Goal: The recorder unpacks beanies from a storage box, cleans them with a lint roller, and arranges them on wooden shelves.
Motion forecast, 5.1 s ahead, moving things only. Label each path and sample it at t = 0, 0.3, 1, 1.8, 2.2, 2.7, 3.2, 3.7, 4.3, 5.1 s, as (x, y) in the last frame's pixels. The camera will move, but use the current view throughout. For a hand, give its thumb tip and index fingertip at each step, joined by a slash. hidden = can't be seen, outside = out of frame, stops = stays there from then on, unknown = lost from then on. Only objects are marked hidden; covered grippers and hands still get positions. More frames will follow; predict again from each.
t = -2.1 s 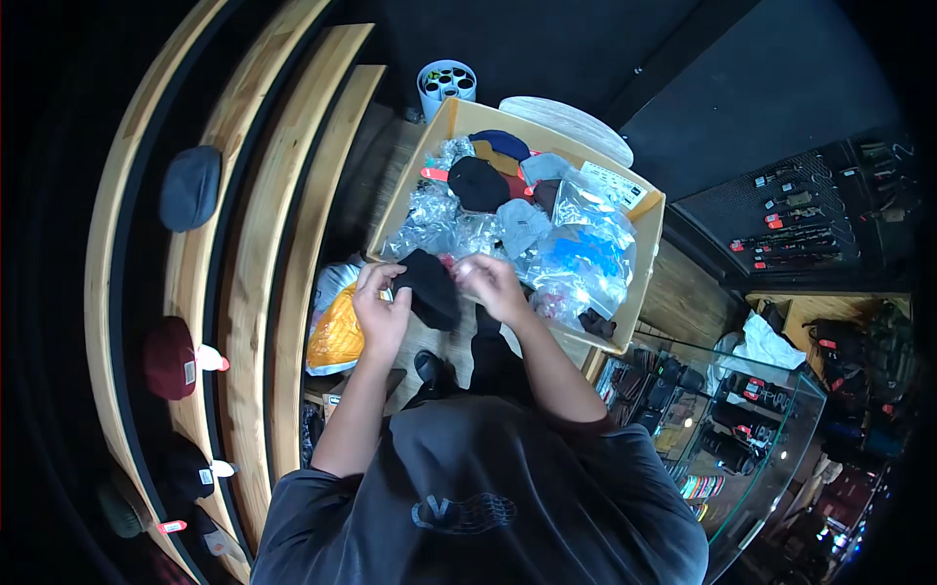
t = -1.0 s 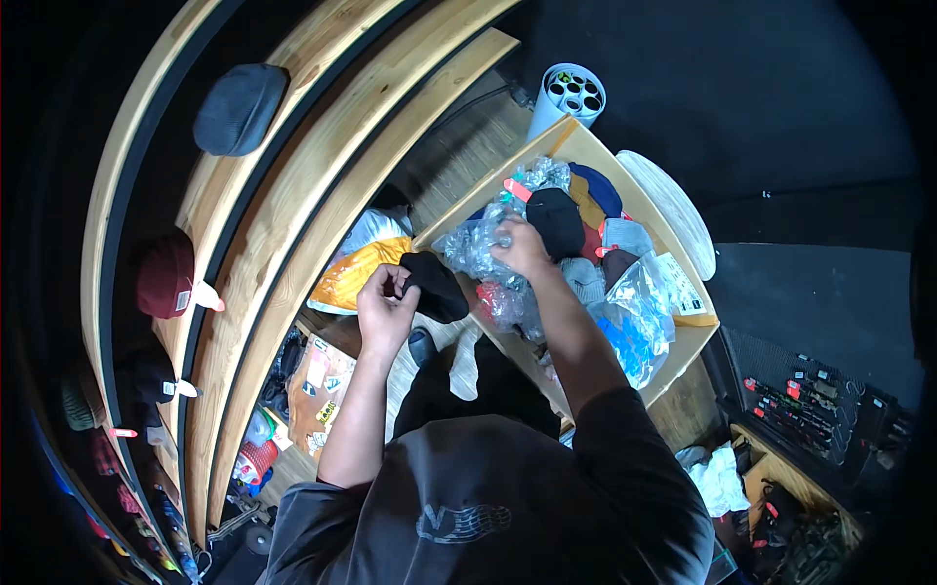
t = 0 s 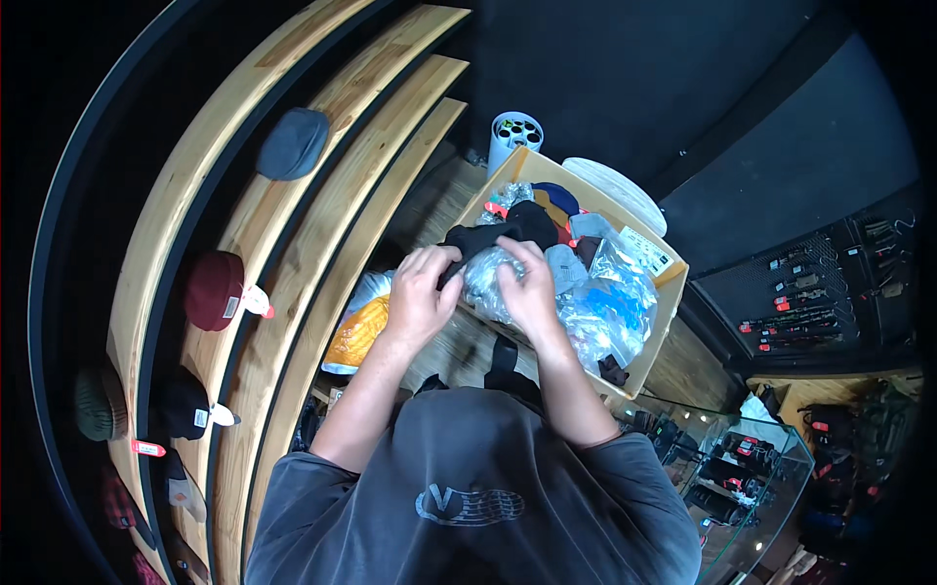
black ribbed beanie: (477, 240) (456, 245) (437, 267) (432, 257) (485, 238) (428, 261) (448, 270) (479, 255) (420, 277) (405, 280)
crumpled clear plastic wrap: (489, 282) (485, 300) (523, 249) (459, 296) hidden hidden hidden hidden hidden hidden
crumpled clear plastic wrap: (496, 230) (496, 230) (496, 230) (496, 230) (496, 230) (496, 230) (496, 230) (496, 230) (489, 240) (449, 274)
left hand: (464, 279)/(460, 262) (454, 295)/(453, 274) (436, 254)/(429, 246) (445, 265)/(439, 256) (456, 310)/(456, 299) (386, 248)/(408, 221) (390, 248)/(431, 231) (441, 245)/(445, 219) (368, 277)/(396, 254) (358, 277)/(397, 247)
right hand: (503, 269)/(500, 245) (494, 262)/(487, 237) (551, 232)/(514, 207) (452, 282)/(435, 264) (486, 235)/(472, 224) (451, 308)/(450, 247) (476, 286)/(482, 249) (491, 284)/(486, 241) (495, 240)/(494, 216) (472, 272)/(447, 258)

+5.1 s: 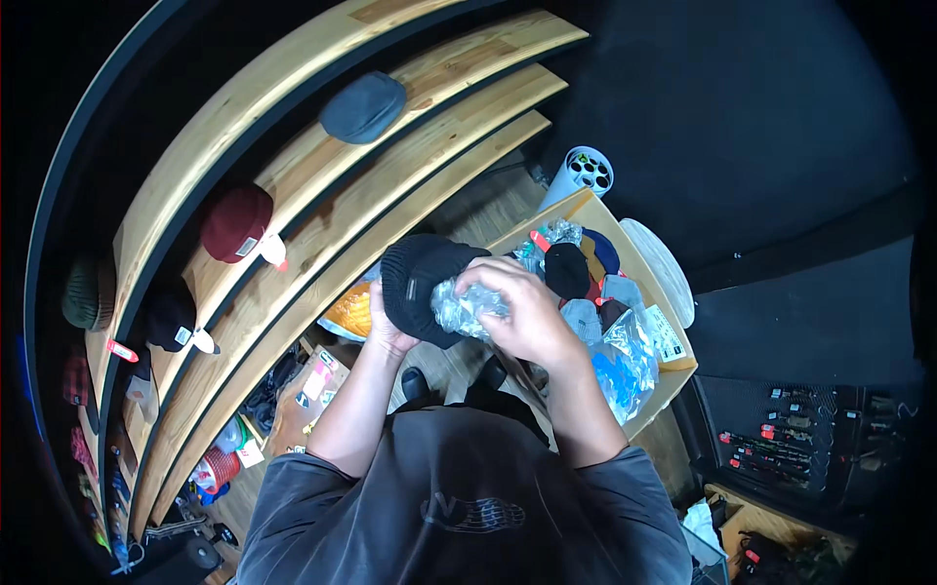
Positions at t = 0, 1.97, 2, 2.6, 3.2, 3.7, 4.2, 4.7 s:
black ribbed beanie: (422, 285) (576, 499) (574, 497) (569, 489) (611, 467) (636, 571) outside outside
crumpled clear plastic wrap: (466, 307) hidden hidden hidden (601, 517) outside outside outside
left hand: (376, 267)/(426, 248) (560, 516)/(584, 441) (558, 507)/(582, 437) (600, 464)/(613, 438) (613, 421)/(647, 439) (672, 553)/(668, 538) outside outside
right hand: (489, 311)/(470, 289) (547, 526)/(588, 490) (547, 527)/(585, 494) (587, 526)/(601, 529) (568, 504)/(630, 498) (602, 580)/(647, 584) outside outside

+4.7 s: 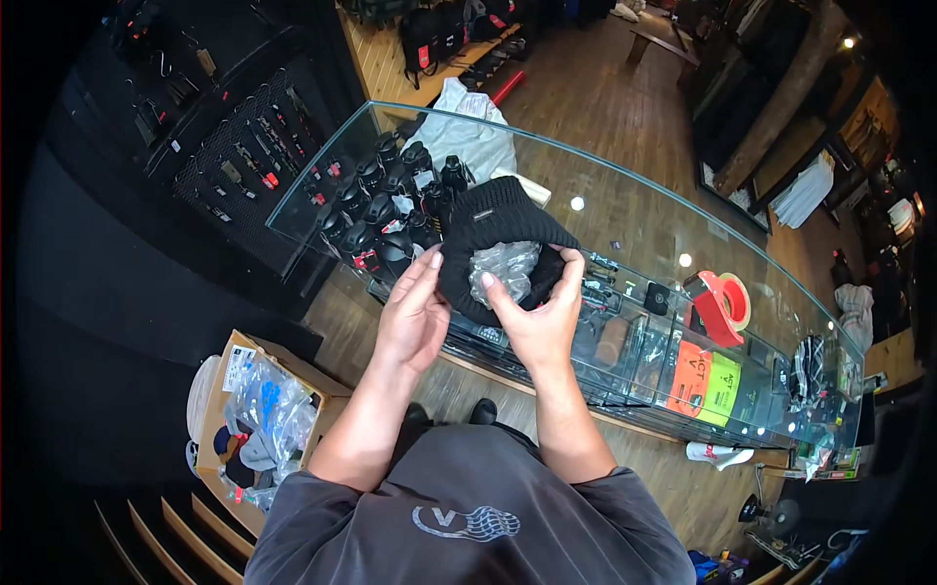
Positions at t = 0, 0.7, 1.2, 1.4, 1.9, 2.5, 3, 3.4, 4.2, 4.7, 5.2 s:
black ribbed beanie: (501, 241) (461, 219) (417, 230) (410, 213) (380, 193) (411, 221) (421, 198) (427, 185) (375, 208) (242, 334) (195, 540)
crumpled clear plastic wrap: (504, 272) (483, 253) (473, 245) (529, 240) (549, 204) (559, 296) (559, 296) (559, 296) (559, 296) (559, 296) hidden
left hand: (430, 257)/(443, 245) (413, 263)/(388, 186) (390, 219)/(410, 186) (386, 211)/(390, 160) (356, 194)/(370, 136) (388, 204)/(406, 139) (402, 200)/(422, 130) (417, 193)/(427, 131) (364, 239)/(359, 151) (235, 345)/(215, 309) (197, 548)/(173, 536)
right hand: (489, 278)/(549, 247) (447, 298)/(508, 218) (478, 256)/(486, 229) (548, 260)/(557, 234) (517, 261)/(545, 226) (402, 271)/(450, 208) (442, 225)/(462, 193) (448, 207)/(450, 178) (379, 247)/(403, 166) (248, 340)/(239, 292) (217, 543)/(164, 489)

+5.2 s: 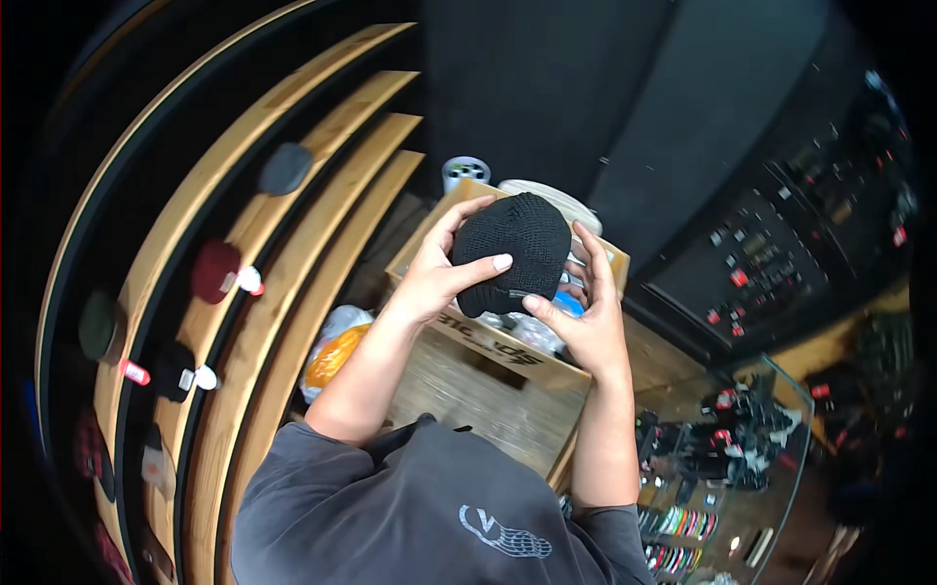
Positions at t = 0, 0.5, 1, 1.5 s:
black ribbed beanie: (511, 254) (257, 234) (147, 227) (153, 226)
left hand: (510, 263)/(498, 203) (230, 231)/(230, 201) (129, 231)/(118, 219) (134, 222)/(127, 224)
right hand: (523, 303)/(579, 225) (278, 258)/(282, 181) (162, 236)/(147, 178) (162, 222)/(163, 178)

